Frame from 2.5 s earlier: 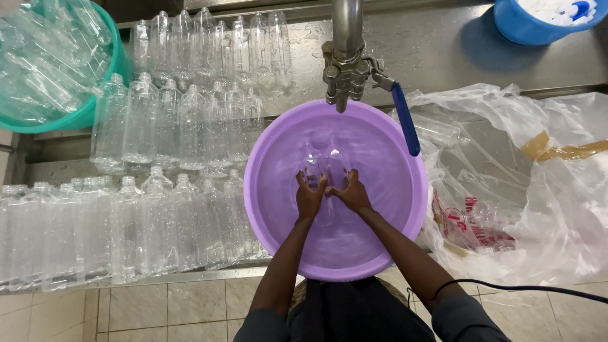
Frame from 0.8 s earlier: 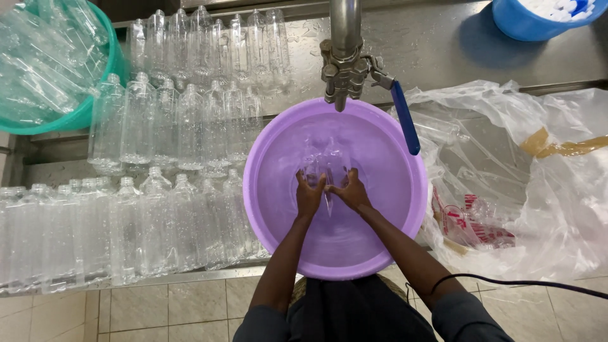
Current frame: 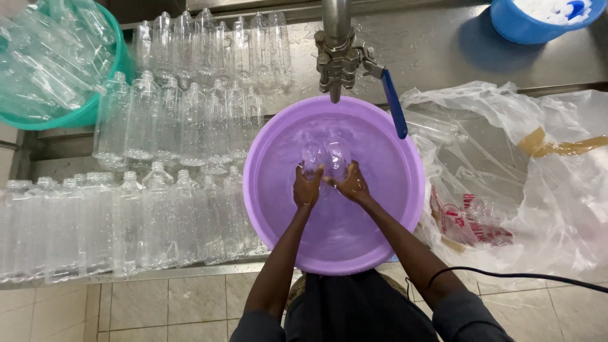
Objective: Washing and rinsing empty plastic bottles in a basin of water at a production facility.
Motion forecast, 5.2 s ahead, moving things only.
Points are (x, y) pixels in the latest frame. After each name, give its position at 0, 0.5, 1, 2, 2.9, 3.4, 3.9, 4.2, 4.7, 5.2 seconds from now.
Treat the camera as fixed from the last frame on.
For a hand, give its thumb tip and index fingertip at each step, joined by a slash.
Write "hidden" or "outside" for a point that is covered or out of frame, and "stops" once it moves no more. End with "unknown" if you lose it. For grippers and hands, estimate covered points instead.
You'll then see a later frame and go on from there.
clear plastic bottle: (312, 163) (326, 187) (346, 212) (347, 233) (318, 228) (301, 222) (294, 206) (287, 201) (213, 154) (187, 126)
clear plastic bottle: (338, 161) (354, 187) (384, 204) (391, 219) (355, 224) (358, 209) (351, 215) (345, 214) (240, 154) (205, 129)
left hand: (322, 165)/(302, 160) (321, 173)/(318, 174) (337, 189)/(318, 179) (328, 207)/(321, 198) (306, 197)/(306, 193) (261, 274)/(287, 196) (271, 184)/(303, 191) (261, 182)/(295, 188) (207, 135)/(198, 136) (179, 119)/(155, 103)
right hand: (327, 175)/(347, 165) (370, 191)/(358, 174) (393, 195)/(384, 189) (392, 210)/(385, 202) (374, 218)/(368, 214) (386, 190)/(370, 195) (369, 194)/(316, 207) (358, 192)/(309, 203) (234, 143)/(260, 139) (206, 149)/(218, 130)

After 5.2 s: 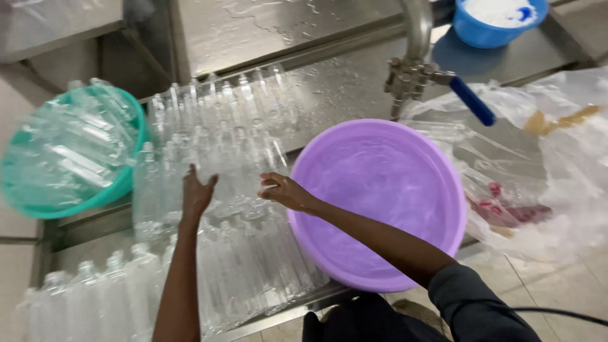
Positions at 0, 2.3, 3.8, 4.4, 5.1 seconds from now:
large translucent plastic bag: (527, 161) (567, 140) (545, 146) stops
clear plastic bottle: hidden hidden (369, 122) (366, 108) (377, 91)
clear plastic bottle: hidden hidden (377, 99) (379, 81) (396, 48)
left hand: (216, 175)/(189, 166) (505, 233)/(520, 208) (464, 214)/(453, 205) (464, 214)/(452, 206) (465, 211)/(455, 202)
right hand: (258, 194)/(259, 176) outside (395, 121)/(379, 114) (390, 110)/(381, 107) (413, 110)/(396, 90)

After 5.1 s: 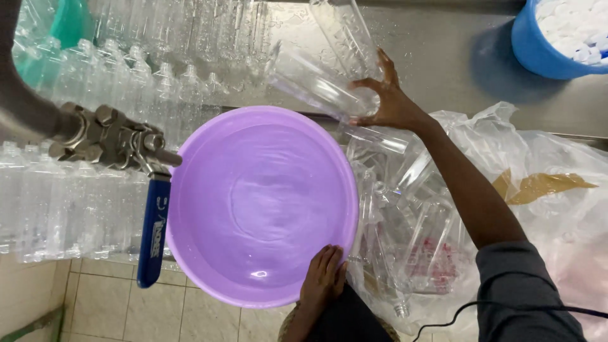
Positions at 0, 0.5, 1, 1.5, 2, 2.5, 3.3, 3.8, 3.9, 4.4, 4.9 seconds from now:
clear plastic bottle: (318, 83) (201, 185) stops
clear plastic bottle: (346, 36) (274, 255) stops
clear plastic bottle: hidden hidden hidden (403, 271) (252, 255) (232, 254) stops
clear plastic bottle: hidden hidden (409, 212) (522, 206) (292, 256) (289, 219) (295, 224) (307, 177) stops
clear plastic bottle: hidden hidden hidden hidden hidden hidden (381, 280) (381, 280) (383, 281) outside outside
left hand: (346, 263)/(341, 250) (342, 264)/(337, 249) (373, 257)/(378, 236) (385, 303)/(387, 257) (238, 268)/(223, 224) (234, 228)/(234, 206) (282, 258)/(271, 229) (267, 245)/(263, 226) (281, 253)/(279, 235) (409, 304)/(427, 270) (380, 311)/(360, 272)
right hand: (351, 128)/(349, 91) (301, 246)/(275, 216) (387, 225)/(399, 181) (513, 215)/(516, 201) (296, 232)/(332, 199) (295, 194)/(328, 182) (287, 226)/(318, 196) (376, 273)/(400, 243) (368, 291)/(396, 250) outside/(453, 287) outside/(433, 266)

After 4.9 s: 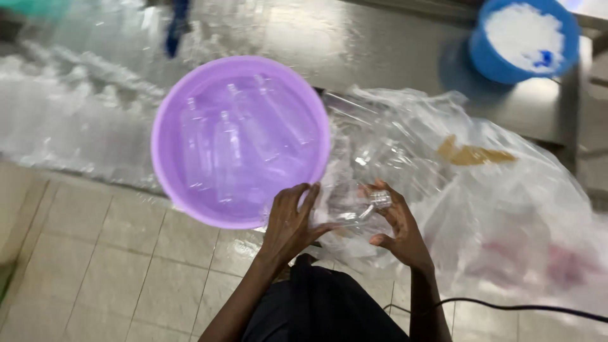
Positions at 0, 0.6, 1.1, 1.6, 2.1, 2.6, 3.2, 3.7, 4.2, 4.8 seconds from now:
clear plastic bottle: (227, 158) (227, 158) (227, 158) (227, 158) (227, 158) (227, 158) (227, 158) (227, 158) (212, 140) (224, 128)
clear plastic bottle: (350, 204) (88, 304) outside hidden hidden hidden hidden hidden hidden hidden
clear plastic bottle: hidden hidden hidden hidden hidden (331, 175) (306, 171) (237, 122) (253, 142) (264, 139)
left hand: (334, 229)/(321, 185) (148, 314)/(155, 282) outside outside (106, 269)/(118, 258) (183, 204)/(193, 194) (226, 166)/(235, 162) (199, 138)/(198, 130) (231, 131)/(222, 139) (251, 130)/(229, 121)
right hand: (364, 245)/(380, 180) (236, 243)/(246, 208) unknown

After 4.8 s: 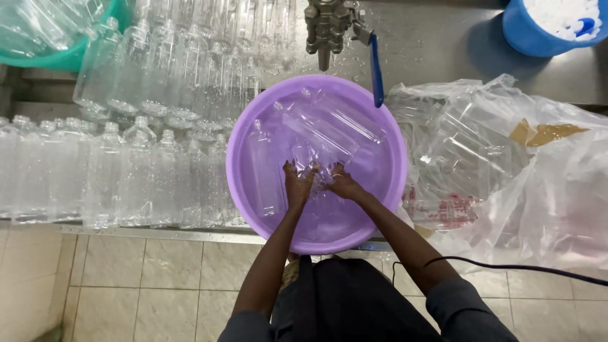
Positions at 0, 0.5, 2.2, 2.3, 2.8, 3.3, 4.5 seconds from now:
clear plastic bottle: (331, 174) (329, 171) (327, 164) (325, 166) (319, 162) (324, 160) (327, 156)
left hand: (318, 169)/(290, 162) (321, 162)/(292, 157) (311, 164)/(305, 150) (312, 166)/(299, 150) (314, 160)/(286, 150) (319, 159)/(302, 143) (319, 157)/(296, 149)
right hand: (317, 183)/(333, 171) (310, 180)/(330, 178) (314, 179)/(333, 170) (314, 178)/(336, 154) (306, 175)/(326, 158) (307, 171)/(330, 154) (309, 171)/(332, 154)

